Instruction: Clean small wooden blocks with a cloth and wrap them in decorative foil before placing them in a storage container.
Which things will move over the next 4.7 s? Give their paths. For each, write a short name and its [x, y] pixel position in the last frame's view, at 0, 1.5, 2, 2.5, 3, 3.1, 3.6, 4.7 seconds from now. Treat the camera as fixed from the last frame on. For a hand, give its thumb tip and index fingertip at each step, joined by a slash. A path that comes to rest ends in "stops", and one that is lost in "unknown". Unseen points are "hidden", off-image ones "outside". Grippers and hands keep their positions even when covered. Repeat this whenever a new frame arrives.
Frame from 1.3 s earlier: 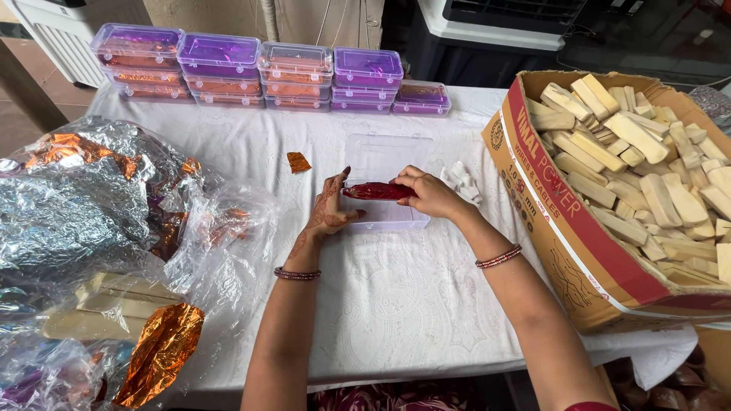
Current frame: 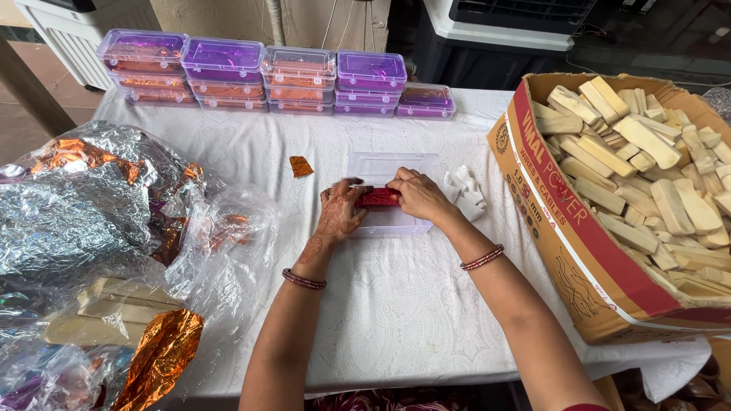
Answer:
red foil-wrapped block: [379, 198] [377, 191] [380, 194] [385, 196] [388, 127] stops
clear plastic container with hinged lid: [389, 212] [389, 212] [389, 212] [391, 210] [383, 205] [383, 193] [391, 137] [390, 134]
left hand: [367, 213]/[370, 189] [361, 205]/[360, 195] [363, 208]/[362, 198] [361, 206]/[361, 194] [330, 201]/[334, 184] [331, 200]/[335, 184] [340, 201]/[338, 192] [346, 201]/[338, 192]
right hand: [401, 198]/[391, 188] [401, 205]/[395, 184] [403, 204]/[392, 183] [412, 210]/[416, 193] [399, 225]/[400, 209] [402, 209]/[401, 202] [404, 150]/[403, 144] [567, 157]/[591, 135]

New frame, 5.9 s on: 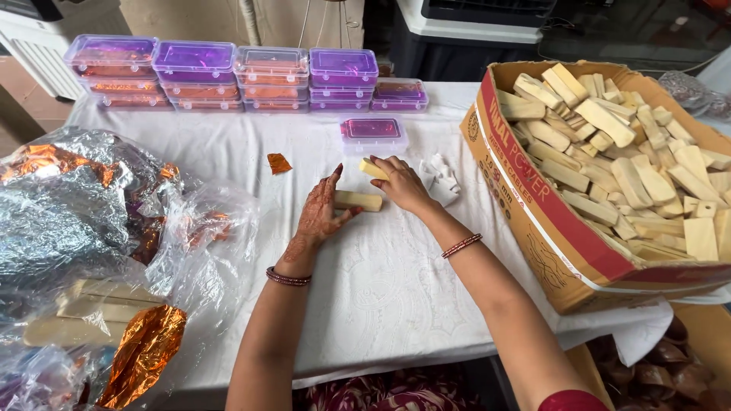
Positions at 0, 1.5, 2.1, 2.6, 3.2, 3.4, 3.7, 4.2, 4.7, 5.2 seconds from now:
small white cloth: [440, 179] [351, 189] [363, 191] [341, 204] [345, 203] [392, 181] [384, 189] [404, 172] [384, 191] [400, 176]
pale wooden block: [358, 201] hidden [369, 234] [374, 198] [384, 197] [397, 215] [386, 198] [407, 215] [389, 225] [389, 225]
pale wooden block: [375, 170] hidden hidden [406, 193] [406, 193] [406, 193] [406, 193] [406, 193] [390, 182] [397, 216]
left hand: [362, 213]/[340, 166] [342, 191]/[357, 191] [356, 193]/[370, 192] [345, 191]/[356, 178] [338, 199]/[351, 182] [363, 192]/[378, 195] [355, 197]/[358, 182] [379, 202]/[380, 202] [360, 196]/[348, 177] [380, 199]/[385, 197]
right hand: [369, 190]/[362, 168] [358, 201]/[360, 175] [356, 205]/[358, 176] [342, 216]/[338, 185] [350, 221]/[347, 186] [380, 197]/[381, 168] [392, 191]/[391, 168] [400, 175]/[398, 167] [375, 196]/[384, 180] [388, 191]/[386, 167]

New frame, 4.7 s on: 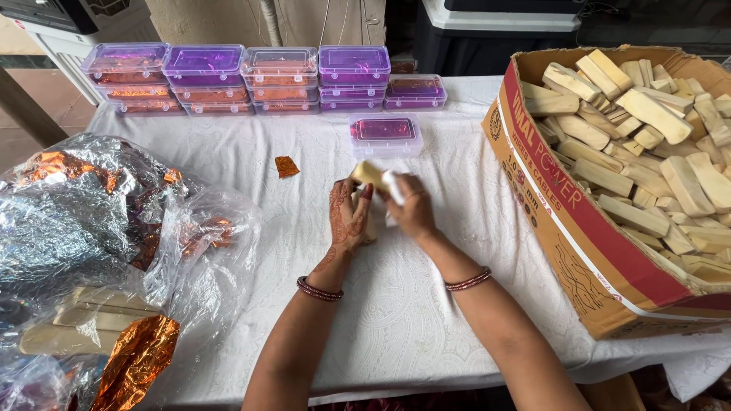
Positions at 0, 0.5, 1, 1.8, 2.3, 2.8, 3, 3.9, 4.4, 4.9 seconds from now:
small white cloth: [392, 187] [406, 171] [358, 193] [384, 170] [359, 187] [379, 170] [391, 156] [359, 214] [407, 182] [376, 204]
pale wooden block: [371, 177] [384, 212] [382, 213] [380, 214] [376, 204] [374, 194] [372, 210] [362, 186] [374, 203] [374, 211]
left hand: [368, 192]/[357, 174] [389, 195]/[395, 193] [343, 182]/[364, 179] [376, 190]/[390, 190] [375, 192]/[380, 187] [358, 187]/[374, 177] [356, 184]/[376, 180] [351, 183]/[362, 175] [370, 190]/[373, 172] [355, 181]/[379, 186]
right hand: [384, 193]/[393, 175] [395, 187]/[392, 163] [354, 226]/[351, 192] [386, 189]/[385, 168] [362, 213]/[356, 186] [379, 196]/[367, 181] [371, 196]/[372, 166] [354, 221]/[352, 192] [397, 181]/[410, 173] [373, 197]/[370, 170]

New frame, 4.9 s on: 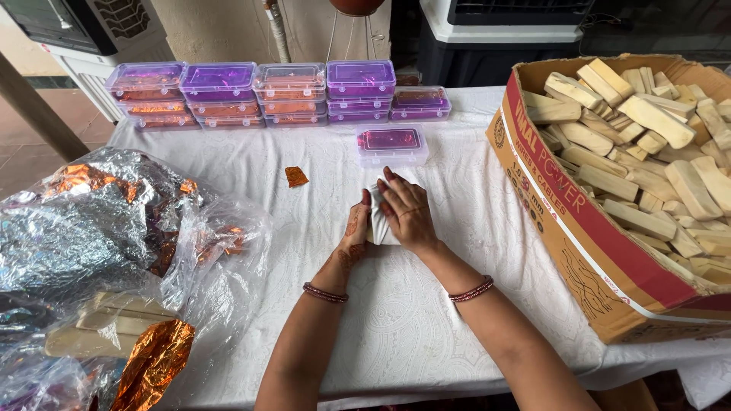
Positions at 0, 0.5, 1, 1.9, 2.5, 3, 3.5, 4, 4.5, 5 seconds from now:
small white cloth: [380, 215] [358, 188] [376, 188] [369, 204] [370, 197] [381, 210] [359, 216] [376, 197] [389, 204] [391, 207]
pale wooden block: [371, 235] [371, 235] [371, 235] [371, 235] [371, 235] [371, 235] [370, 219] [370, 207] [369, 199] [375, 212]
pale wooden block: [378, 217] [377, 224] [375, 230] [373, 227] [371, 226] [346, 200] [359, 197] [362, 202] [347, 202] [362, 205]
left hand: [360, 192]/[384, 197] [326, 193]/[359, 186] [375, 206]/[377, 194] [341, 199]/[369, 194] [367, 201]/[378, 196] [335, 198]/[340, 187] [347, 198]/[364, 193] [358, 198]/[365, 189] [331, 194]/[349, 186] [353, 198]/[359, 187]
right hand: [377, 207]/[375, 182] [353, 236]/[346, 208] [378, 204]/[377, 192] [361, 218]/[361, 192] [366, 214]/[364, 194] [380, 220]/[385, 196] [361, 228]/[359, 206] [375, 204]/[381, 173] [385, 212]/[387, 193] [380, 211]/[378, 194]

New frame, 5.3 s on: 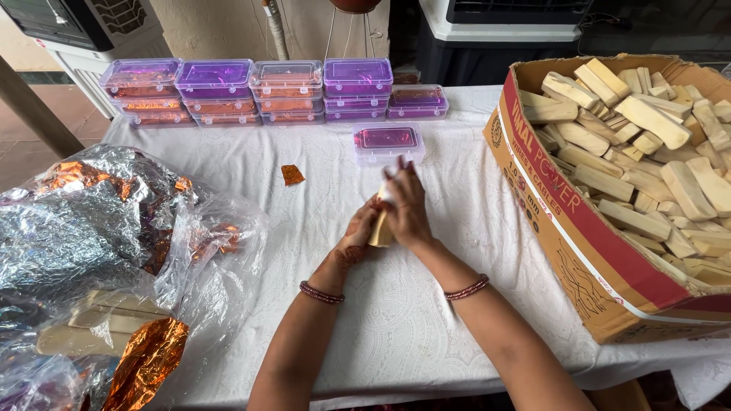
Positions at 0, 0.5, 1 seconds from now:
small white cloth: [388, 191] [387, 208] hidden
pale wooden block: [378, 223] [358, 198] hidden
left hand: [373, 204]/[382, 193] [346, 190]/[321, 172] [386, 212]/[367, 181]
right hand: [377, 204]/[379, 174] [370, 218]/[371, 190] [372, 205]/[373, 193]

